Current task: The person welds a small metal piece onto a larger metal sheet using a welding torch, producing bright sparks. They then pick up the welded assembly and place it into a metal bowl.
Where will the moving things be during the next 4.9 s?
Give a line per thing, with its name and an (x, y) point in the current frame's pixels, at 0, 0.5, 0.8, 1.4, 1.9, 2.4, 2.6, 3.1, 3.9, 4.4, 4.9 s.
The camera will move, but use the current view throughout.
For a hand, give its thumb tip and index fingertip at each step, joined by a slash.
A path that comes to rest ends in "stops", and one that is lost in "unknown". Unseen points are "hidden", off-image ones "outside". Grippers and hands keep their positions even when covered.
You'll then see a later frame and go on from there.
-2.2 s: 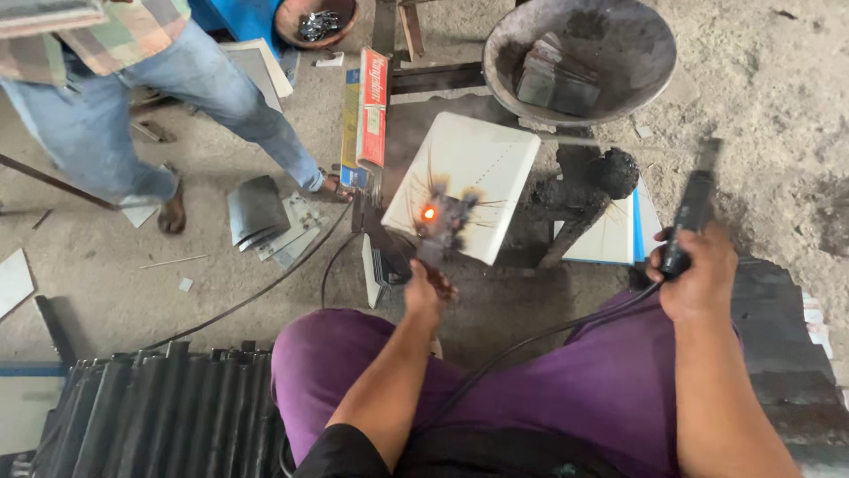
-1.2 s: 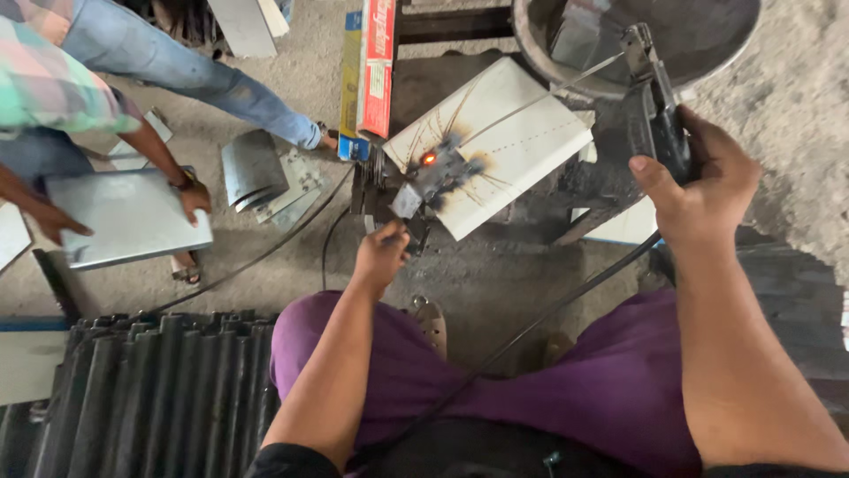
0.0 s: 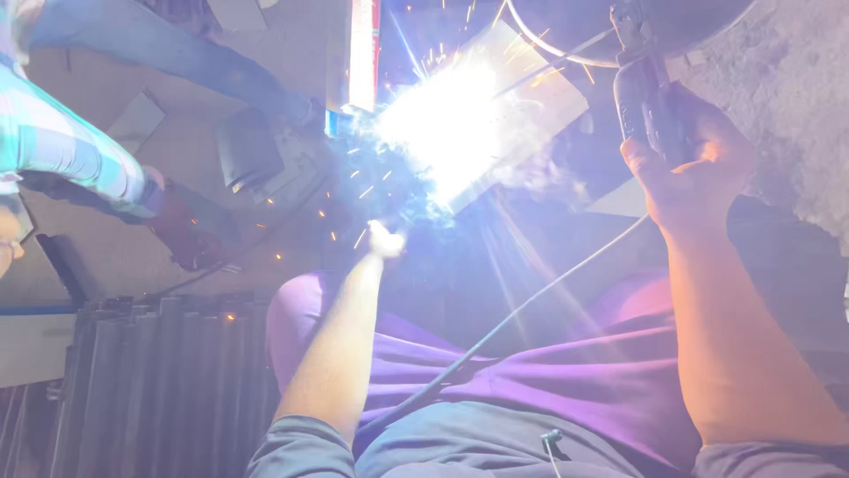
black welding electrode holder: (646, 93) (644, 101) (646, 103) (638, 110) (622, 122) (622, 121) (621, 125) (608, 122) (598, 124) stops
cream metal sheet with scorched tab: (484, 117) (481, 116) (482, 118) (470, 121) (471, 126) (471, 123) (470, 123) (461, 124) (459, 123) (464, 118) (467, 120)
left hand: (407, 230)/(401, 223) (410, 222)/(400, 214) (408, 221)/(399, 209) (401, 228)/(392, 207) (403, 230)/(394, 204) (401, 227)/(388, 219) (401, 227)/(389, 219) (398, 226)/(391, 205) (399, 226)/(389, 199) (399, 226)/(393, 220) (402, 226)/(390, 218)
right hand: (634, 148)/(663, 103) (625, 151)/(653, 105) (618, 148)/(647, 105) (607, 164)/(650, 103) (590, 175)/(632, 113) (592, 176)/(632, 115) (585, 179)/(624, 115) (573, 175)/(622, 104) (566, 176)/(614, 114) (572, 179)/(615, 112) (573, 179)/(615, 113)

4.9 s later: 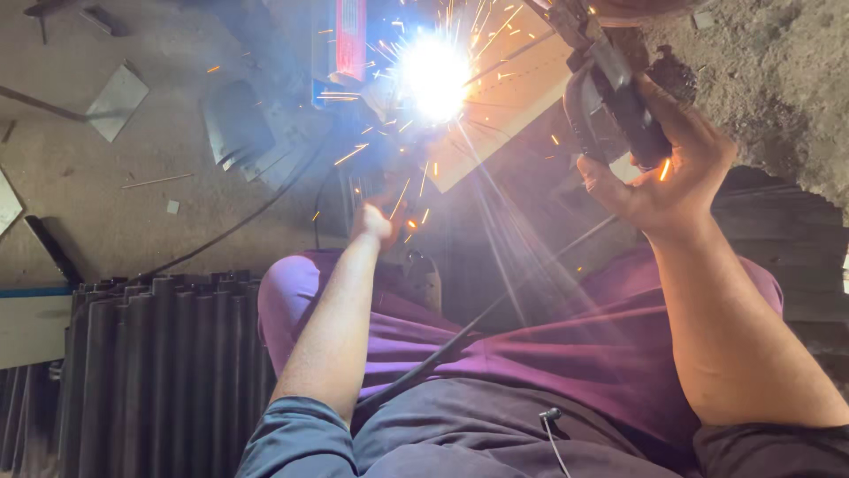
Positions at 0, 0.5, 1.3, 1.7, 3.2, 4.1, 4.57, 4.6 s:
black welding electrode holder: (621, 97) (639, 98) (611, 101) (758, 90) hidden hidden hidden hidden
cream metal sheet with scorched tab: (474, 90) (475, 92) (472, 88) (494, 84) (526, 76) outside (813, 157) (809, 148)
left hand: (405, 204)/(394, 196) (404, 204)/(396, 183) (407, 194)/(398, 166) (414, 199)/(404, 172) (459, 55)/(466, 81) (577, 121)/(583, 165) (519, 184)/(524, 195) (517, 184)/(522, 194)
right hand: (588, 159)/(638, 84) (592, 156)/(652, 80) (576, 163)/(626, 90) (782, 101)/(766, 95) outside outside outside outside

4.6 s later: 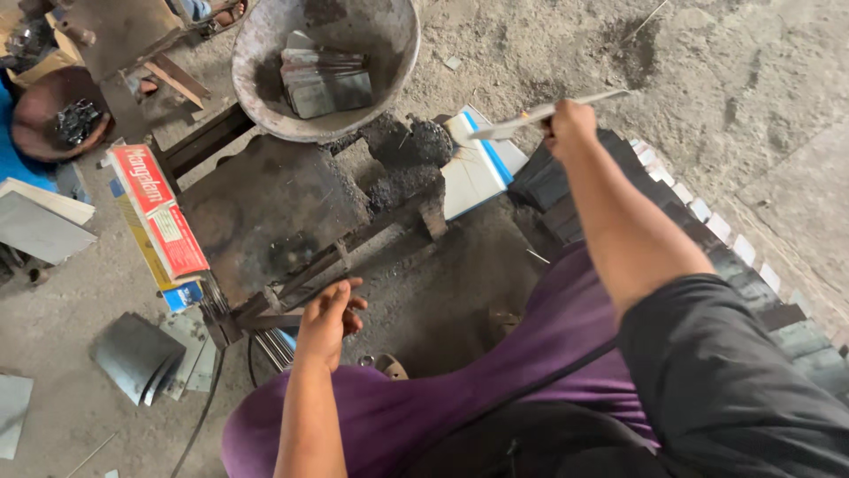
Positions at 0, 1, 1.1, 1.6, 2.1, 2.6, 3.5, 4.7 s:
cream metal sheet with scorched tab: (544, 116) (475, 197) stops
gray metal sheet with folded edges: hidden hidden hidden (259, 393) (260, 374) (241, 377) (234, 257) (274, 244)
left hand: (342, 285)/(359, 284) (212, 402)/(226, 403) (231, 411)/(242, 408) (301, 398)/(300, 397) (304, 385)/(295, 388) (261, 394)/(271, 401) (185, 368)/(189, 348) (314, 313)/(306, 297)
right hand: (561, 106)/(552, 111) (541, 141)/(541, 148) (520, 156)/(520, 158) (481, 219)/(487, 213) (480, 249)/(479, 242) (493, 271)/(494, 263) (495, 259)/(488, 251) (388, 104)/(390, 97)

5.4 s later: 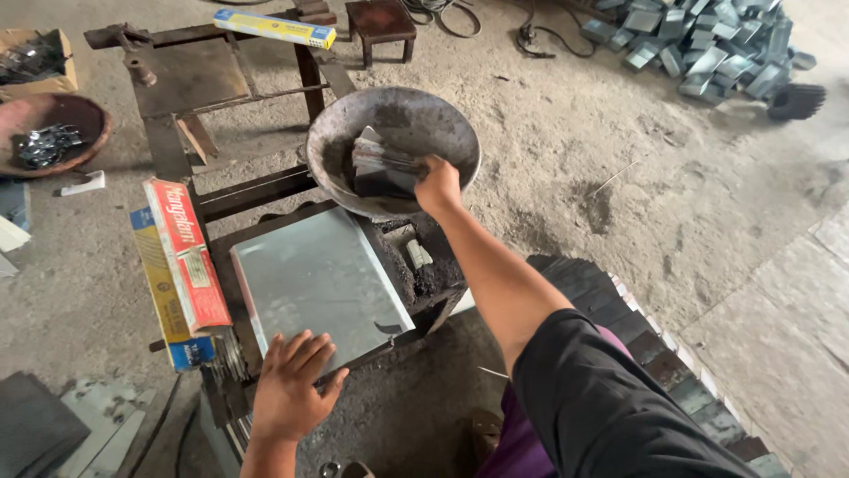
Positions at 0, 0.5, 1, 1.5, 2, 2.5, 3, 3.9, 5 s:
black welding electrode holder: hidden hidden hidden hidden hidden (659, 350) (664, 266) (504, 364) (489, 379)
gray metal sheet with folded edges: (320, 288) (308, 327) stops
small dark metal strip: (395, 165) (423, 347) (397, 356) (354, 348) (356, 349) (338, 356) (349, 353) (347, 348) (348, 345)
left hand: (341, 371)/(329, 348) (398, 407)/(405, 372) (394, 385)/(397, 375) (357, 368)/(356, 360) (359, 370)/(351, 365) (346, 377)/(338, 368) (352, 375)/(343, 366) (352, 369)/(342, 362) (352, 367)/(343, 359)
right hand: (421, 179)/(418, 162) (466, 327)/(455, 335) (533, 338)/(524, 298) (686, 339)/(685, 327) (654, 384)/(643, 381) (670, 321)/(656, 318) (655, 251)/(666, 223) (478, 404)/(503, 329) (467, 420)/(488, 345)

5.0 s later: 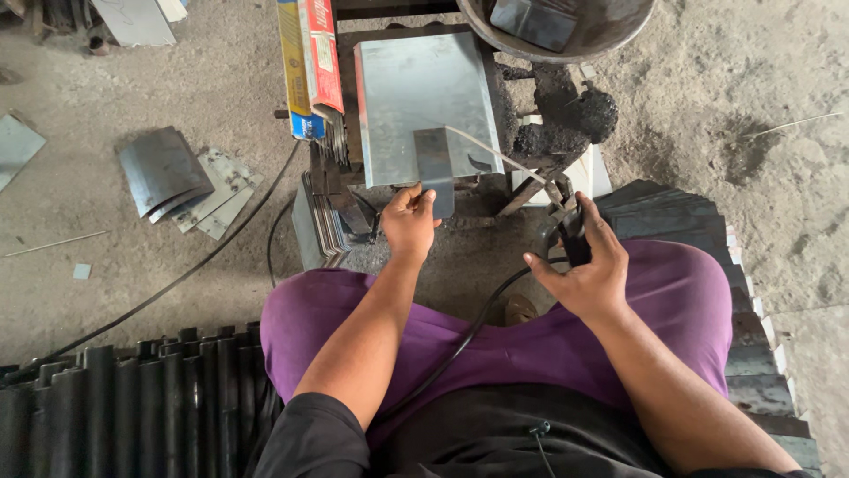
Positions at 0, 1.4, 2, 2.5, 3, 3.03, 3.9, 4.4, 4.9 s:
black welding electrode holder: (570, 226) (569, 228) (558, 233) (544, 240) (529, 249) (529, 249) (567, 226) (571, 221) (580, 211)
right hand: (531, 256)/(586, 193) (529, 256)/(584, 196) (522, 261)/(574, 198) (515, 267)/(557, 208) (516, 272)/(538, 218) (516, 273)/(538, 218) (527, 253)/(580, 189) (534, 251)/(577, 190) (544, 245)/(573, 186)

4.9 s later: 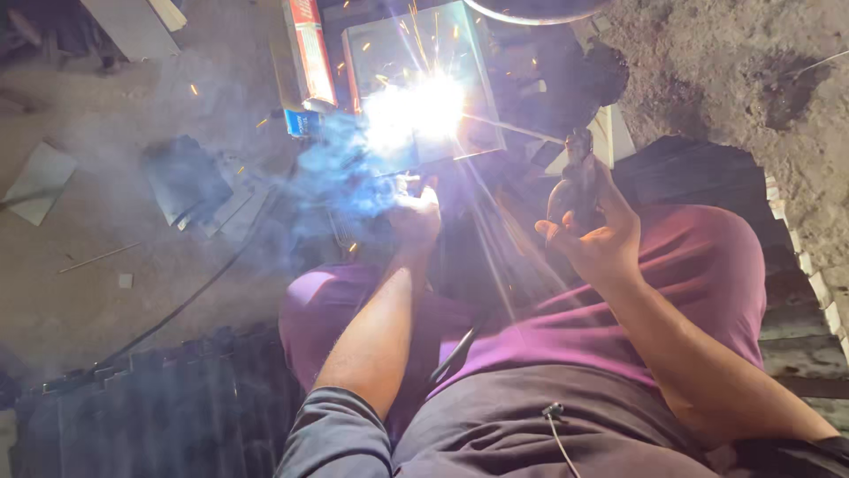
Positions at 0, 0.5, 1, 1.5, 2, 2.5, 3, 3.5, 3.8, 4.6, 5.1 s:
black welding electrode holder: (580, 186) (571, 186) (576, 198) (568, 203) (570, 204) (623, 172) (454, 289) (392, 313) (389, 305) (386, 298) (386, 294)
left hand: (430, 180)/(414, 181) (429, 175)/(417, 181) (434, 180)/(423, 182) (433, 174)/(420, 179) (432, 174)/(421, 179) (430, 177)/(424, 180) (437, 195)/(430, 198) (445, 199)/(447, 219) (447, 199)/(446, 224) (453, 199)/(446, 219) (454, 198)/(449, 223)
right hand: (544, 224)/(571, 160) (535, 226)/(569, 159) (538, 230)/(559, 180) (536, 232)/(577, 160) (537, 227)/(570, 176) (594, 195)/(624, 144) (473, 308)/(466, 275) (417, 338)/(399, 300) (411, 331)/(395, 296) (413, 323)/(390, 297) (408, 323)/(407, 285)

